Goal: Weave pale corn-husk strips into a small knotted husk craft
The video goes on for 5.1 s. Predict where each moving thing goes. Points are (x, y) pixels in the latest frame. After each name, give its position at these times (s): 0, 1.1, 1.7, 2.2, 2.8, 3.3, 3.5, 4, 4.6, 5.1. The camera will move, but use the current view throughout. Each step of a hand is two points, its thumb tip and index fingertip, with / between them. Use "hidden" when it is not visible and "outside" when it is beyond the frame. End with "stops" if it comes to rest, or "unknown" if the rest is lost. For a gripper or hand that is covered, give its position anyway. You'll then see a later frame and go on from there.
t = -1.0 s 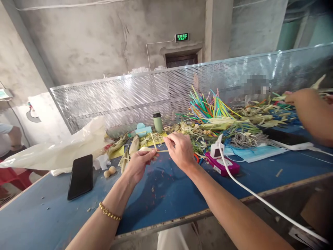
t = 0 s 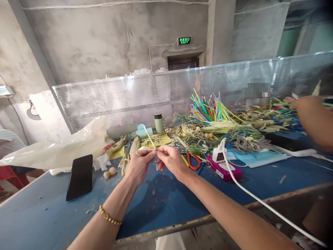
pale woven corn-husk strips: (156, 151) (154, 150) (152, 151) (163, 140) (157, 140) (159, 142) (158, 143) (159, 143) (160, 145) (156, 143)
left hand: (159, 151)/(156, 155) (156, 149)/(152, 155) (155, 150)/(153, 155) (164, 143)/(164, 146) (159, 144)/(158, 147) (164, 144)/(158, 150) (165, 147)/(159, 151) (165, 147)/(162, 149) (168, 149)/(162, 151) (160, 145)/(157, 146)
right hand: (154, 151)/(158, 157) (158, 152)/(157, 155) (165, 144)/(165, 148) (168, 120)/(168, 123) (156, 134)/(159, 141) (157, 138)/(163, 144) (155, 140)/(160, 146) (156, 140)/(160, 142) (158, 139)/(162, 144) (155, 138)/(159, 145)

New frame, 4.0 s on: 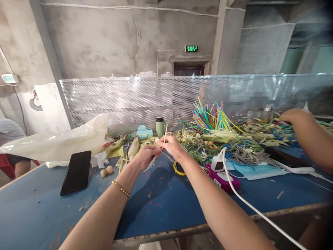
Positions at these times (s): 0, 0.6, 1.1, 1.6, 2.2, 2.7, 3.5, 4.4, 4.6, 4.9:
left hand: (165, 150)/(161, 153) (167, 153)/(161, 154) (160, 148)/(156, 149) (160, 146)/(157, 144) (159, 143)/(156, 144) (158, 142)/(155, 144) (160, 141)/(157, 145) (156, 140)/(157, 144) (159, 141)/(156, 146) (158, 141)/(154, 145)

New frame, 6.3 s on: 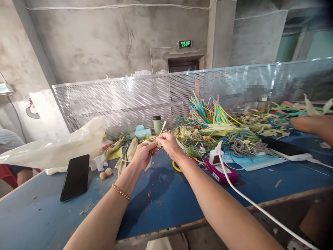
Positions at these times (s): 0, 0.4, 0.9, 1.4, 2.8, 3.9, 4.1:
left hand: (160, 143)/(157, 146) (161, 144)/(158, 146) (159, 142)/(158, 145) (160, 142)/(158, 145) (161, 144)/(158, 146) (160, 147)/(158, 153) (161, 149)/(159, 154)

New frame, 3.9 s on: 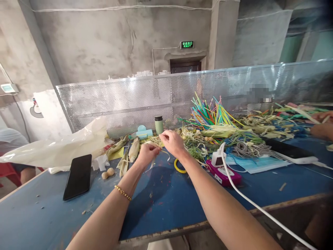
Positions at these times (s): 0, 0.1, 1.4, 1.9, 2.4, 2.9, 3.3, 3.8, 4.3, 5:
pale woven corn-husk strips: (159, 147) (155, 144) (157, 147) (157, 146) (154, 140) (154, 143) (155, 144) (156, 143) (155, 143) (154, 140)
left hand: (162, 148)/(159, 153) (162, 150)/(160, 155) (163, 151)/(160, 154) (161, 148)/(162, 152) (156, 141)/(153, 143) (158, 144)/(155, 143) (159, 145)/(156, 146) (159, 145)/(157, 146) (159, 145)/(157, 146) (157, 142)/(154, 145)
right hand: (159, 135)/(161, 140) (154, 141)/(158, 146) (155, 141)/(160, 146) (152, 141)/(158, 145) (156, 137)/(158, 140) (158, 142)/(154, 142) (157, 140)/(156, 144) (158, 140)/(157, 144) (158, 141)/(157, 145) (156, 137)/(158, 143)

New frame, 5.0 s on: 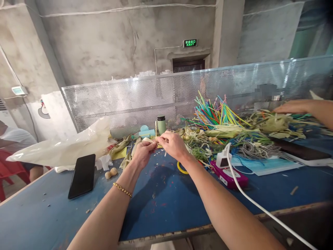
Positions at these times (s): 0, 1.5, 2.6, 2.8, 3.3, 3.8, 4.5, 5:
pale woven corn-husk strips: (156, 141) (158, 146) (158, 145) (159, 145) (160, 144) (161, 147) stops
left hand: (159, 142)/(157, 145) (161, 148)/(157, 145) (159, 146)/(157, 144) (160, 147)/(158, 144) (164, 145)/(161, 148) (166, 151)/(164, 153) (163, 147)/(161, 148) (164, 150)/(160, 150)
right hand: (159, 137)/(161, 144) (161, 144)/(163, 148) (161, 144)/(160, 146) (160, 140)/(161, 144) (158, 141)/(161, 143) (156, 143)/(160, 145) (156, 141)/(161, 145) (153, 143)/(159, 148)

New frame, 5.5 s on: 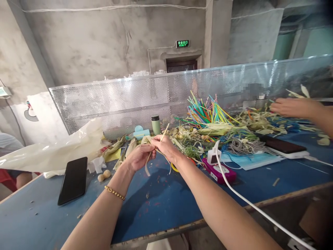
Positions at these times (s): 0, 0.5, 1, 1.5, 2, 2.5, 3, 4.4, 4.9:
pale woven corn-husk strips: (153, 144) (154, 145) (153, 146) (153, 145) (152, 141) (152, 145) (151, 141) (149, 141) (158, 151)
left hand: (157, 147)/(155, 148) (157, 147)/(156, 149) (156, 149)/(154, 150) (156, 147)/(154, 148) (154, 142)/(152, 143) (155, 143)/(152, 144) (154, 141)/(150, 142) (151, 140)/(147, 142) (158, 154)/(158, 154)

